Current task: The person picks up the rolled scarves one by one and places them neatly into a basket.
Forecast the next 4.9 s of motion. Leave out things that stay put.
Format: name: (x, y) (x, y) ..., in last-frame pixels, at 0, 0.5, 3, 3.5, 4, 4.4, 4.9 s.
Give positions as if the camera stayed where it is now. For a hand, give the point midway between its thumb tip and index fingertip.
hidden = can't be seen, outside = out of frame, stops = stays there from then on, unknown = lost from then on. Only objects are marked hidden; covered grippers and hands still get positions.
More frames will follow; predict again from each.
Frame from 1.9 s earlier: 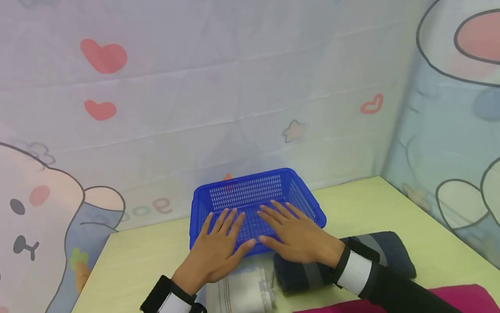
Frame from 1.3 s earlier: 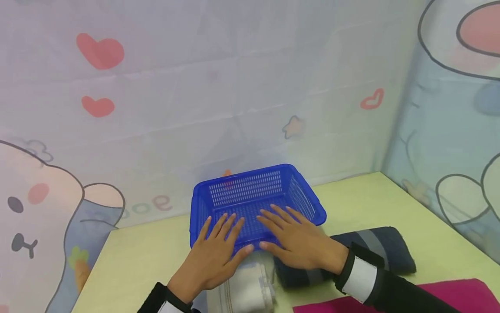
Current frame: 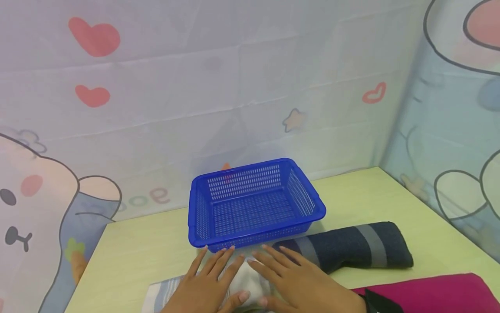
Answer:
left hand: (253, 263) (252, 283) unknown
right hand: (259, 269) (258, 288) outside outside outside (250, 311) (255, 309)

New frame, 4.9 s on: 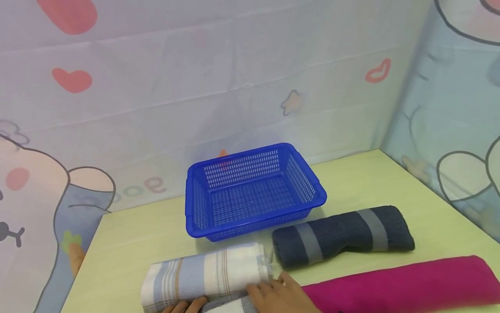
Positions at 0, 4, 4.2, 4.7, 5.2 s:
gray and white plaid scarf: (230, 307) (269, 278) (269, 278) (271, 274) (269, 268)
left hand: (220, 299) (241, 282) (239, 278) unknown
right hand: (256, 297) (296, 263) (298, 262) (304, 259) (308, 253)

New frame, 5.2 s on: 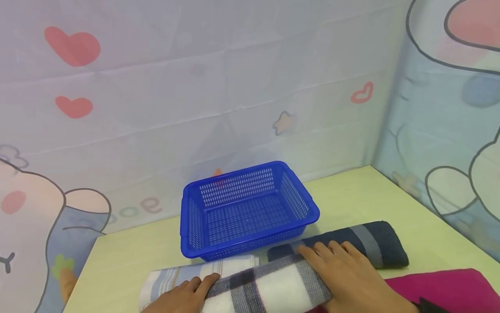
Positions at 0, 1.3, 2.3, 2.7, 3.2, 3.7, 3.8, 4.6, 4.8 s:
gray and white plaid scarf: (264, 287) (260, 270) (260, 258) (259, 248) (256, 236) (257, 226) (256, 225) (249, 218) (249, 218)
left hand: (228, 289) (223, 271) (218, 259) (217, 252) (216, 241) (217, 232) (218, 231) (211, 222) (210, 221)
right hand: (302, 269) (315, 243) (320, 231) (318, 223) (314, 212) (312, 206) (311, 205) (305, 196) (304, 195)

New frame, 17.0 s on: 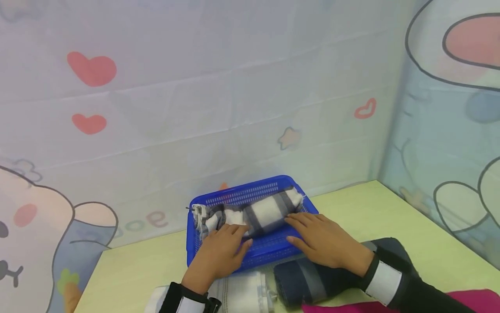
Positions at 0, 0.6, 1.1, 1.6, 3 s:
left hand: (258, 229) (264, 237) (268, 248) (282, 262) (308, 285)
right hand: (290, 223) (296, 232) (297, 242) (303, 250) (322, 282)

